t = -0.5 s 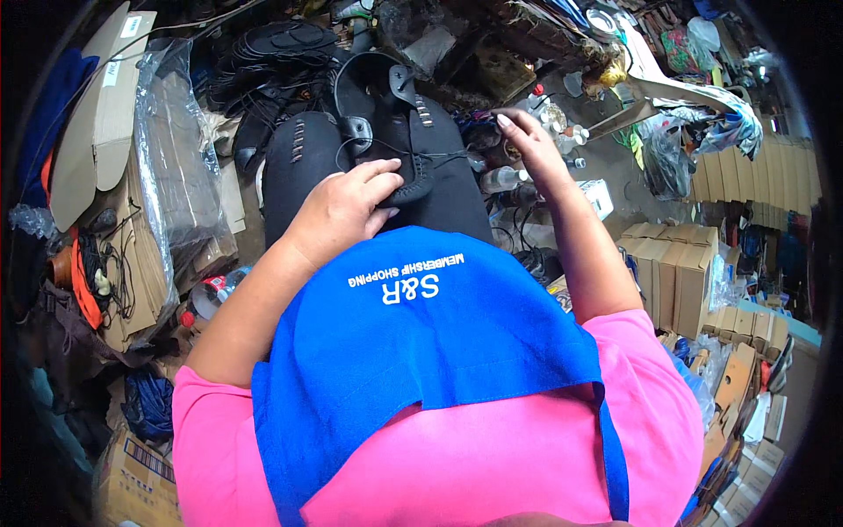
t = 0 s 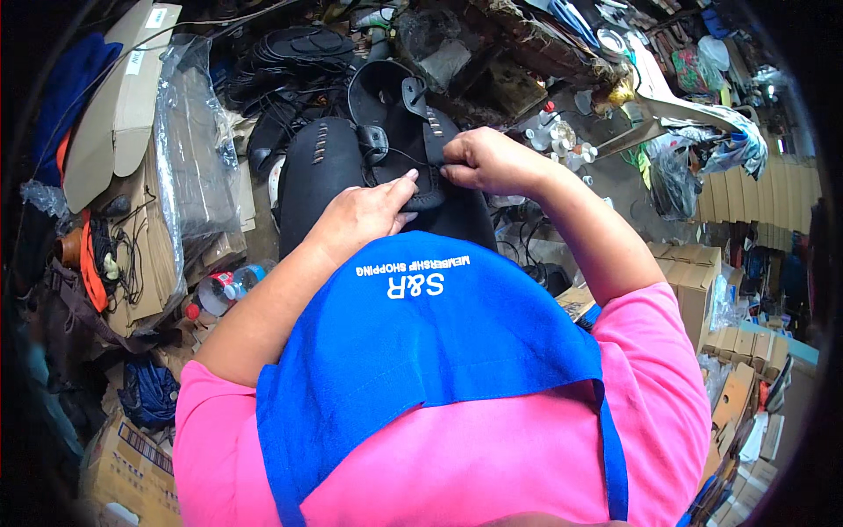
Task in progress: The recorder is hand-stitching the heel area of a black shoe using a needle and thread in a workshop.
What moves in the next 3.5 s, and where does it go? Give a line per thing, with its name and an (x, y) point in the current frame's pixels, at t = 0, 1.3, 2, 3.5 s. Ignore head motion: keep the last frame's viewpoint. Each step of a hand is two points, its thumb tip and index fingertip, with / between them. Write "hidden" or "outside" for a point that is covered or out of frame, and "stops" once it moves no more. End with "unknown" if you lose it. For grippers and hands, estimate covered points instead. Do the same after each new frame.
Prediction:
black stitching thread with needle: (424, 161) (440, 148) (437, 148) (428, 158)
left hand: (406, 218)/(416, 175) (416, 140)/(422, 130) (417, 142)/(424, 135) (395, 142)/(405, 117)
right hand: (447, 175)/(465, 170) (460, 159)/(452, 150) (458, 155)/(442, 145) (445, 164)/(435, 151)

